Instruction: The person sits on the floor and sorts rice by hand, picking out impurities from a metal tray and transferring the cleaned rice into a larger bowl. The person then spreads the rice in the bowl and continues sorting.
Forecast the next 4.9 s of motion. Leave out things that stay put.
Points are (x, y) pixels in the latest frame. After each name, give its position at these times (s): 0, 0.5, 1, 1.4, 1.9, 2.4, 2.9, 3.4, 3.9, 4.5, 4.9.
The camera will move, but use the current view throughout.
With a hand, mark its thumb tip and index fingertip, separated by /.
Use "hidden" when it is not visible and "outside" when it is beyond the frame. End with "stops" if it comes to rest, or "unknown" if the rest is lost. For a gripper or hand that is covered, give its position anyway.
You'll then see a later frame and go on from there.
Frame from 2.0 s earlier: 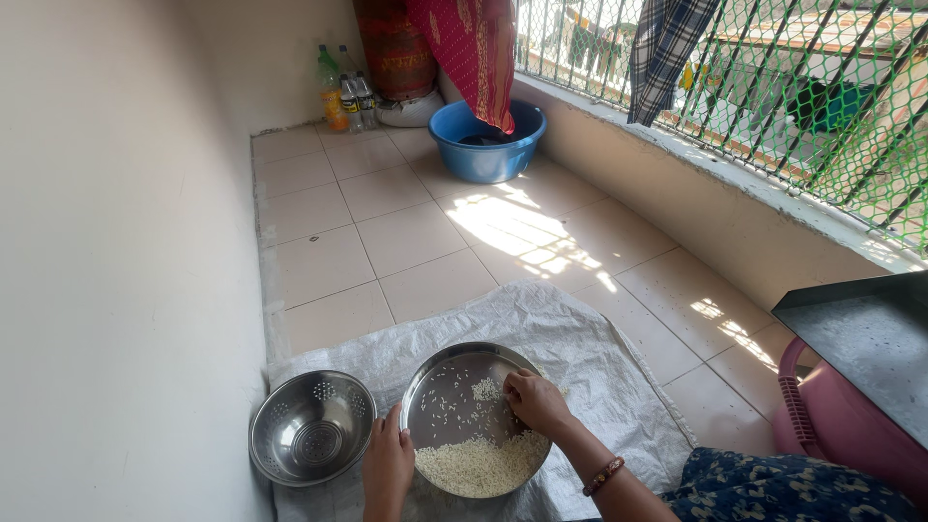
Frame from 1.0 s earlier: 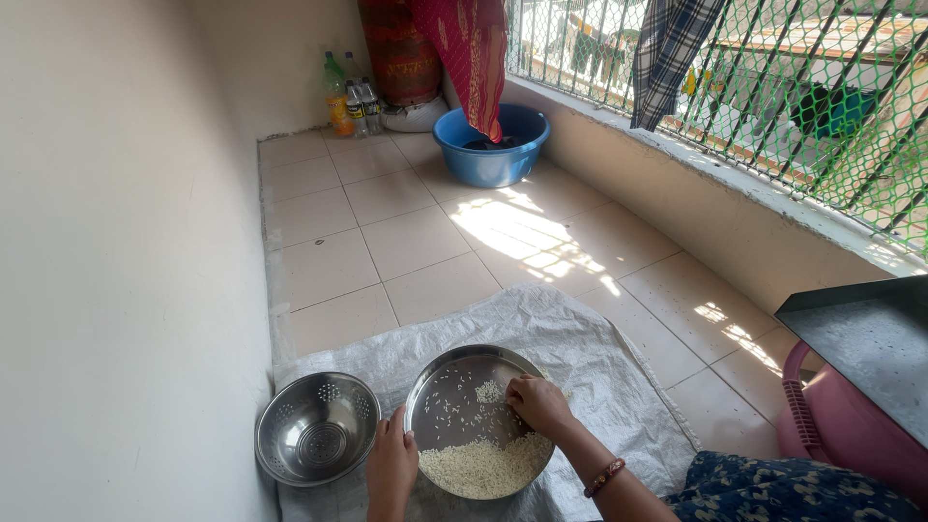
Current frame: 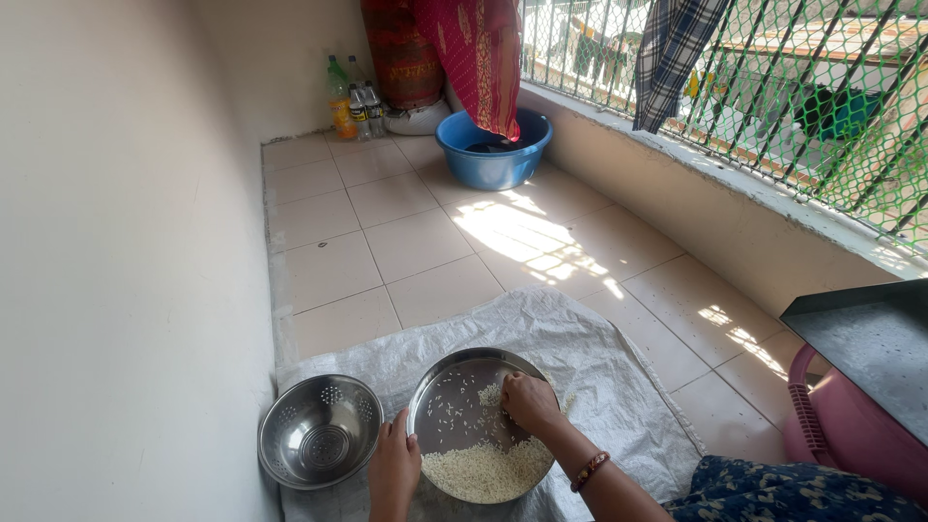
right hand: (506, 392)/(512, 395) (559, 367)/(562, 366) (510, 400)/(506, 399) (496, 414)/(503, 414) (497, 408)/(481, 404) (501, 405)/(493, 406) (502, 408)/(486, 410) (501, 411)/(493, 409) (483, 431)/(490, 433) (503, 403)/(498, 403) (503, 405)/(498, 406)

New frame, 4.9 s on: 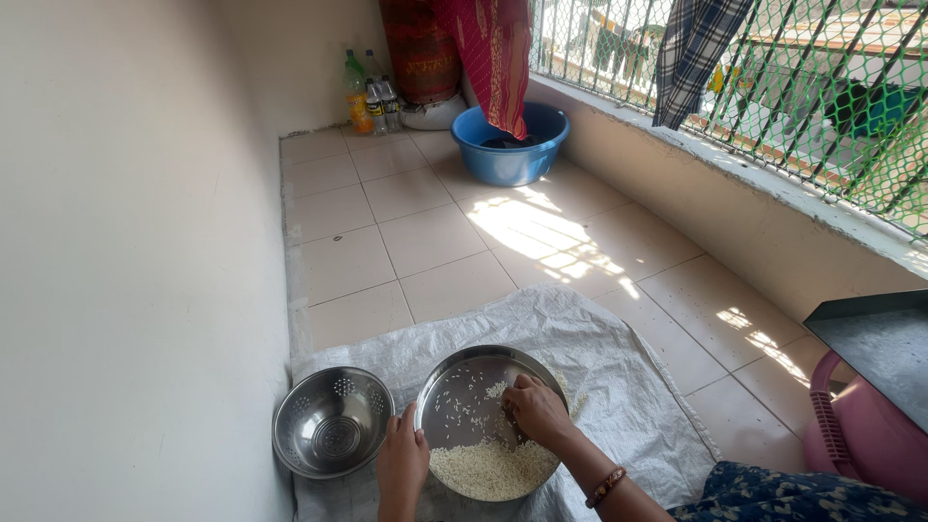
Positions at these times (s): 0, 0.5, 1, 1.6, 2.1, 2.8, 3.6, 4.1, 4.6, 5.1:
right hand: (513, 402)/(507, 402) (497, 398)/(506, 399) (514, 394)/(519, 394) (527, 403)/(527, 405) (508, 407)/(514, 406) (524, 406)/(516, 406) (512, 395)/(501, 393) (496, 389)/(501, 393) (574, 359)/(570, 357) (534, 394)/(522, 394)

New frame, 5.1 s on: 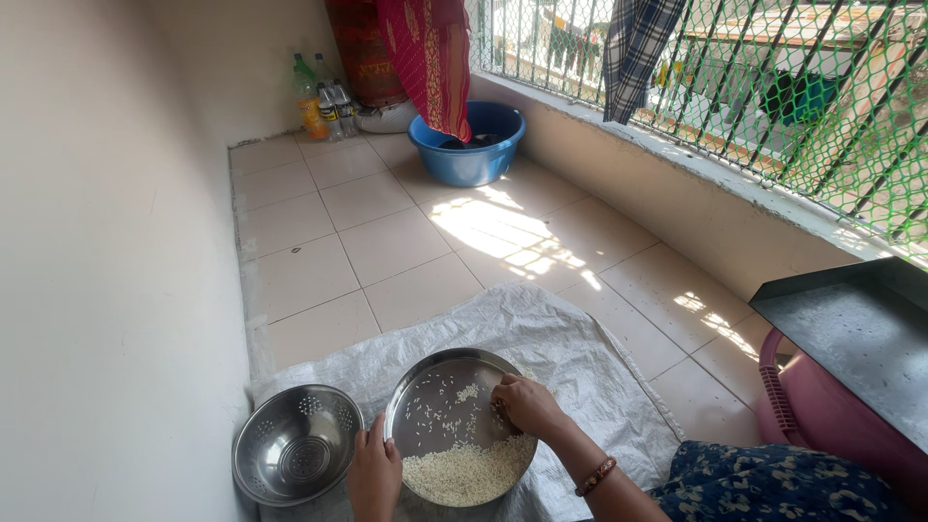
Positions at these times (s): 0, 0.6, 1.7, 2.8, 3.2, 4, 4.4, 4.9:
right hand: (504, 396)/(493, 397) (500, 414)/(506, 413) (492, 393)/(475, 390) (461, 395)/(468, 400) (468, 400)/(475, 396) (471, 397)/(454, 393) (479, 393)/(467, 389) (463, 395)/(468, 392)

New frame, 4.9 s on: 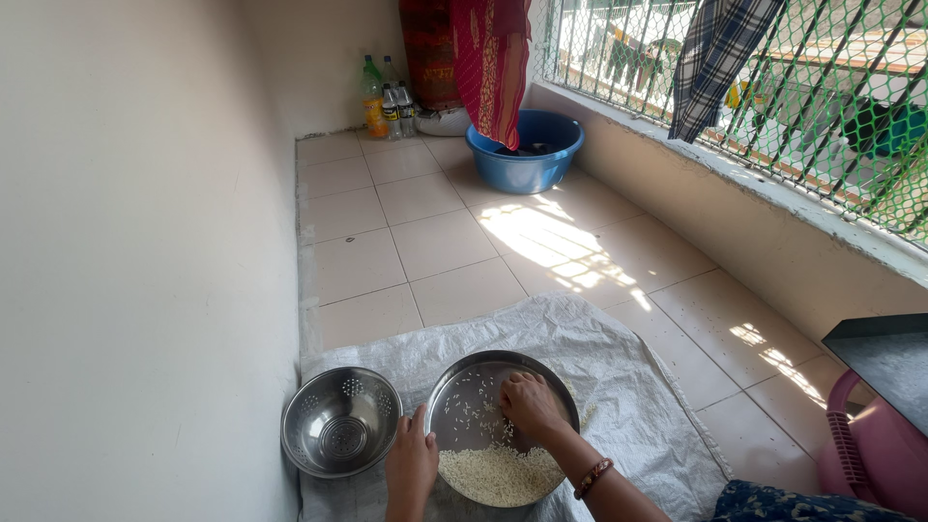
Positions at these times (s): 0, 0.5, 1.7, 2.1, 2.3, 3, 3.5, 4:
right hand: (502, 397)/(507, 396) (496, 406)/(490, 408) (503, 420)/(506, 423) (523, 403)/(523, 406) (577, 367)/(576, 365) (503, 408)/(511, 408) (524, 392)/(519, 390) (526, 397)/(522, 402)

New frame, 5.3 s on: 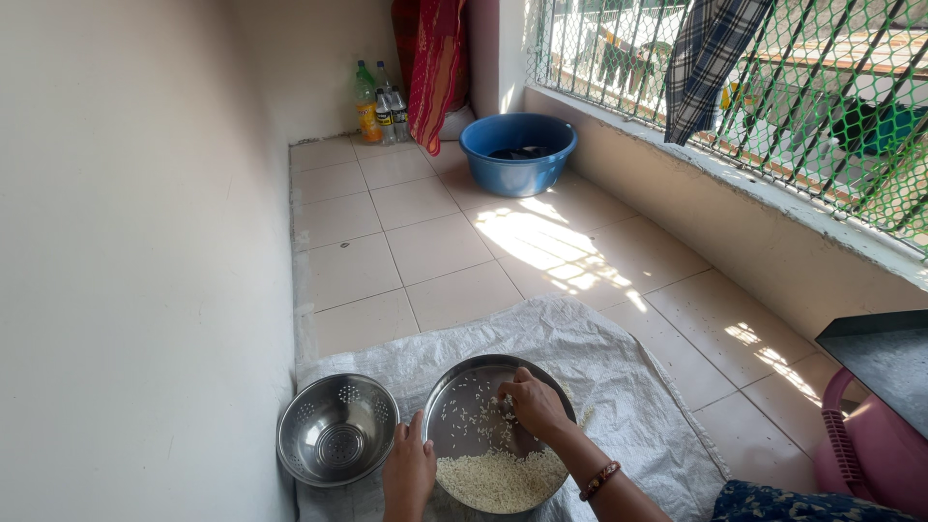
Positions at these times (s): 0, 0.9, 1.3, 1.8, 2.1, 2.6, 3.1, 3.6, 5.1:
round steel tray: (499, 434) (497, 433) (499, 434) (498, 437) (498, 438) (496, 438) (498, 438) (497, 434) (484, 363)
left hand: (427, 445)/(414, 412) (427, 445)/(414, 411) (427, 444)/(414, 411) (426, 447)/(414, 413) (425, 447)/(414, 413) (425, 448)/(415, 413) (428, 446)/(412, 417) (432, 450)/(419, 441) (426, 406)/(408, 385)
right hand: (517, 396)/(503, 397) (524, 392)/(514, 391) (508, 387)/(512, 388) (526, 370)/(532, 378) (574, 369)/(569, 364) (520, 396)/(530, 399) (582, 374)/(583, 372) (561, 412)/(571, 416) (563, 357)/(562, 339)

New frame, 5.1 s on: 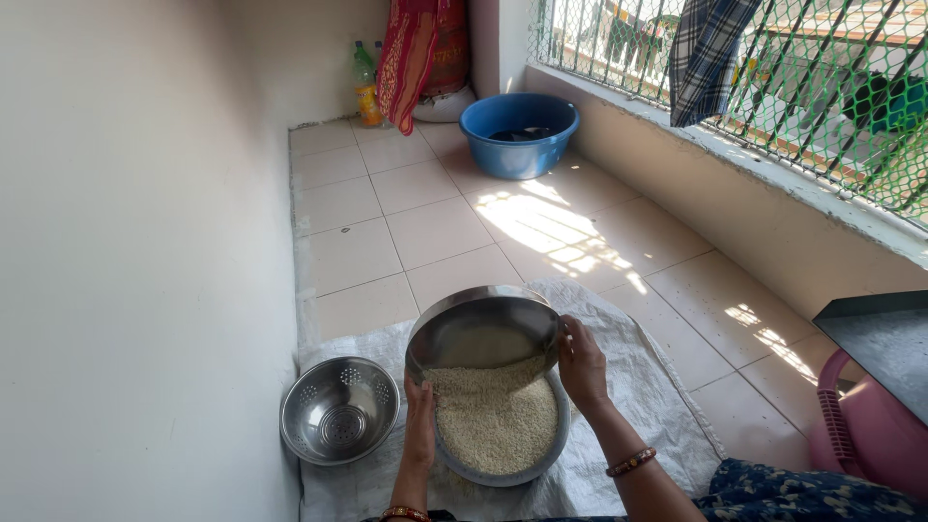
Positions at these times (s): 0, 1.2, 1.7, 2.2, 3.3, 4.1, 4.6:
round steel tray: (483, 342) (385, 338) (364, 336) (379, 336) stops
left hand: (426, 384)/(408, 364) (360, 398)/(372, 392) (352, 402)/(357, 396) (356, 399)/(368, 395) stops
right hand: (561, 336)/(561, 317) (488, 374)/(483, 363) (461, 439)/(456, 431) (517, 384)/(511, 363) (518, 375)/(506, 375) (507, 384)/(505, 379) (495, 389)/(490, 391)

